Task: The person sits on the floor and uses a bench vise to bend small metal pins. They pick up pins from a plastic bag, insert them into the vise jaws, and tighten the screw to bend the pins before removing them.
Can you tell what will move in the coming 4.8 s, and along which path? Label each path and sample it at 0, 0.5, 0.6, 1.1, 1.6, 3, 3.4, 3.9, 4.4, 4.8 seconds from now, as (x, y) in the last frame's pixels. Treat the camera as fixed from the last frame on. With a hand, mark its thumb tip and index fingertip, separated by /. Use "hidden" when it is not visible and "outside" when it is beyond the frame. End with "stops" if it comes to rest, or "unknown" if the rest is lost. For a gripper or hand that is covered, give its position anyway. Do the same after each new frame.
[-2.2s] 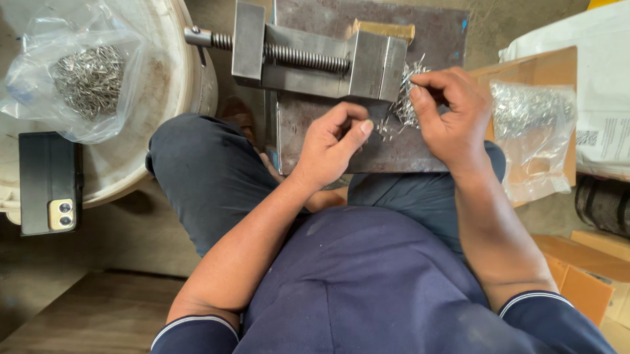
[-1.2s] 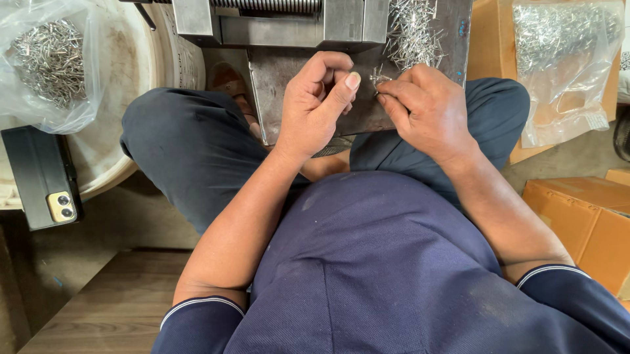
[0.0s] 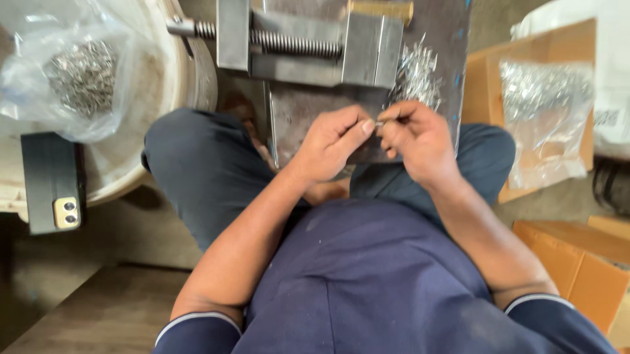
small bent metal pin: (379, 123) (392, 52) (391, 48) (388, 48) (384, 52) hidden hidden hidden hidden hidden
left hand: (370, 122)/(368, 133) (375, 127)/(375, 117) (375, 127)/(374, 118) (377, 130)/(376, 120) (378, 129)/(377, 120) (372, 125)/(370, 113) stops
right hand: (388, 124)/(387, 119) (402, 52)/(408, 52) (399, 46)/(406, 48) (395, 45)/(402, 44) (397, 52)/(403, 40) (402, 124)/(407, 125) (404, 124)/(407, 122) (399, 124)/(402, 121) (398, 124)/(398, 118) (400, 126)/(402, 124)

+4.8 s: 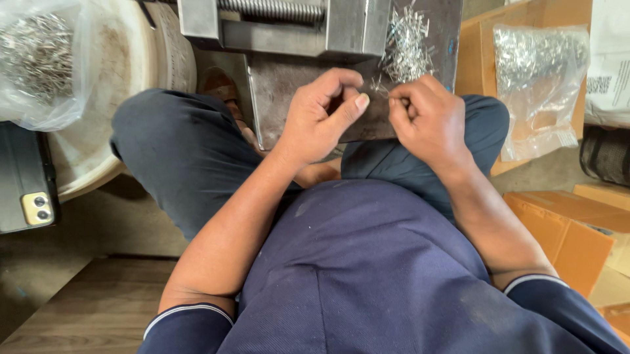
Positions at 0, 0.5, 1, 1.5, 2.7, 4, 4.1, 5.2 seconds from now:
small bent metal pin: (387, 94) (373, 104) (384, 33) (380, 17) (377, 16) hidden hidden hidden
small bent metal pin: hidden hidden hidden hidden hidden (390, 100) (393, 100) (373, 140)
left hand: (366, 102)/(363, 88) (367, 107)/(366, 118) (367, 109)/(368, 102) (370, 111)/(369, 100) (373, 114)/(371, 102) (364, 104)/(362, 91) stops
right hand: (395, 99)/(397, 97) (382, 106)/(380, 95) (395, 35)/(400, 30) (392, 15)/(397, 12) (389, 14)/(389, 9) (395, 107)/(398, 102) (396, 105)/(400, 102) (375, 142)/(379, 141)

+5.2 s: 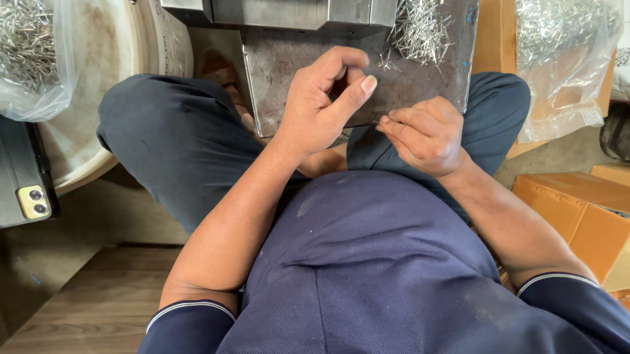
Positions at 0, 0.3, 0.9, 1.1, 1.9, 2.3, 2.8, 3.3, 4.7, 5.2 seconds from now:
small bent metal pin: (378, 123) (387, 105) (366, 81) outside outside outside outside outside hidden hidden
left hand: (371, 85)/(366, 71) (377, 95)/(370, 86) (351, 77)/(359, 98) (353, 77)/(360, 89) (359, 80)/(363, 86) (360, 82)/(364, 87) (360, 82)/(365, 87) (361, 83)/(365, 86) (370, 74)/(368, 75) (385, 77)/(380, 79)
right hand: (379, 125)/(384, 124) (389, 112)/(395, 107) (377, 76)/(386, 70) outside outside outside outside outside (405, 79)/(410, 72) (409, 79)/(416, 75)

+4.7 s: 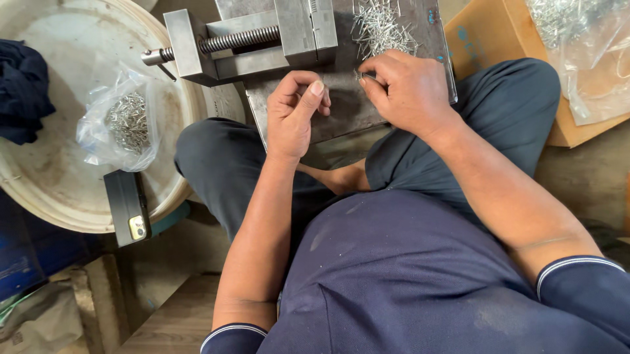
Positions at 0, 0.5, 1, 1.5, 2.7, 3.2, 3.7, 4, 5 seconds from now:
small bent metal pin: (358, 76) (360, 78) (354, 77) (351, 80) (333, 32) (307, 26) stops
small bent metal pin: hidden hidden hidden (351, 84) (332, 84) (330, 81) (320, 78) (317, 31) (315, 36)
left hand: (318, 83)/(322, 85) (338, 84)/(338, 86) (343, 87)/(342, 90) (339, 88)/(342, 78) (319, 76)/(324, 95) (315, 73)/(322, 92) (309, 72)/(321, 88) (309, 73)/(323, 79) (315, 75)/(324, 76)
right hand: (363, 81)/(367, 74) (364, 80)/(368, 75) (359, 80)/(365, 77) (366, 68)/(365, 75) (344, 30)/(354, 30) (319, 25)/(325, 21) (322, 80)/(323, 71) (324, 29)/(330, 26) (333, 52)/(331, 35)

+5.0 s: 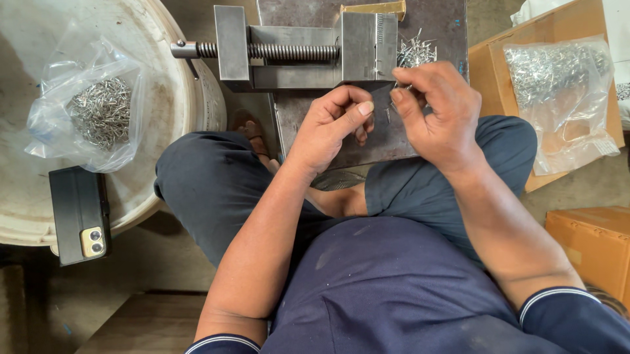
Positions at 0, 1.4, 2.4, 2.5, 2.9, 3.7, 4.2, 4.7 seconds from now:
small bent metal pin: hidden (391, 112) (399, 122) (398, 119) (395, 111) (412, 75) (409, 74) hidden
left hand: (366, 107)/(371, 109) (368, 106)/(371, 109) (401, 127)/(399, 132) (399, 126)/(397, 133) (392, 119)/(394, 123) (405, 123)/(399, 115) (401, 119)/(396, 110) (395, 115)/(392, 105)
right hand: (393, 90)/(398, 75) (391, 120)/(394, 105) (411, 122)/(410, 114) (411, 120)/(408, 112) (414, 113)/(414, 105) (421, 75)/(427, 72) (437, 80)/(438, 72) (415, 113)/(418, 107)

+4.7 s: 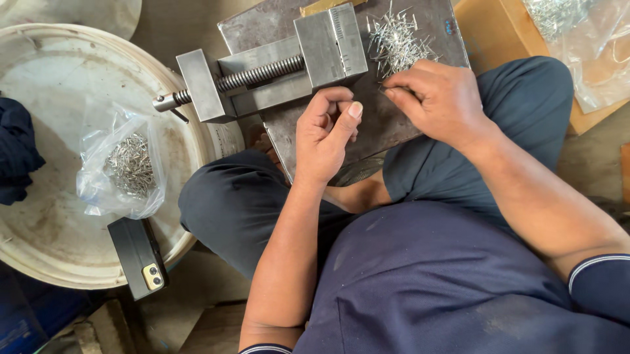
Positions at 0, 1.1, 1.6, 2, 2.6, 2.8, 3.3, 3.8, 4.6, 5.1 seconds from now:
small bent metal pin: (382, 89) (379, 108) (358, 61) (358, 61) hidden hidden hidden hidden hidden hidden
small bent metal pin: hidden hidden hidden hidden (418, 96) (417, 95) (417, 91) (423, 92) (359, 109) (353, 108)
left hand: (359, 106)/(356, 95) (377, 116)/(378, 117) (374, 114)/(374, 109) (375, 115)/(373, 110) (368, 116)/(366, 108) (368, 116)/(365, 108) (370, 115)/(365, 110) (370, 114)/(365, 110) (355, 116)/(366, 125) (354, 118)/(349, 120)
right hand: (390, 94)/(392, 87) (387, 107)/(385, 102) (369, 60)/(374, 57) (375, 65)/(371, 58) (423, 99)/(426, 92) (419, 99)/(422, 94) (419, 96)/(423, 93) (424, 94)/(432, 92) (369, 104)/(369, 100) (361, 106)/(363, 98)

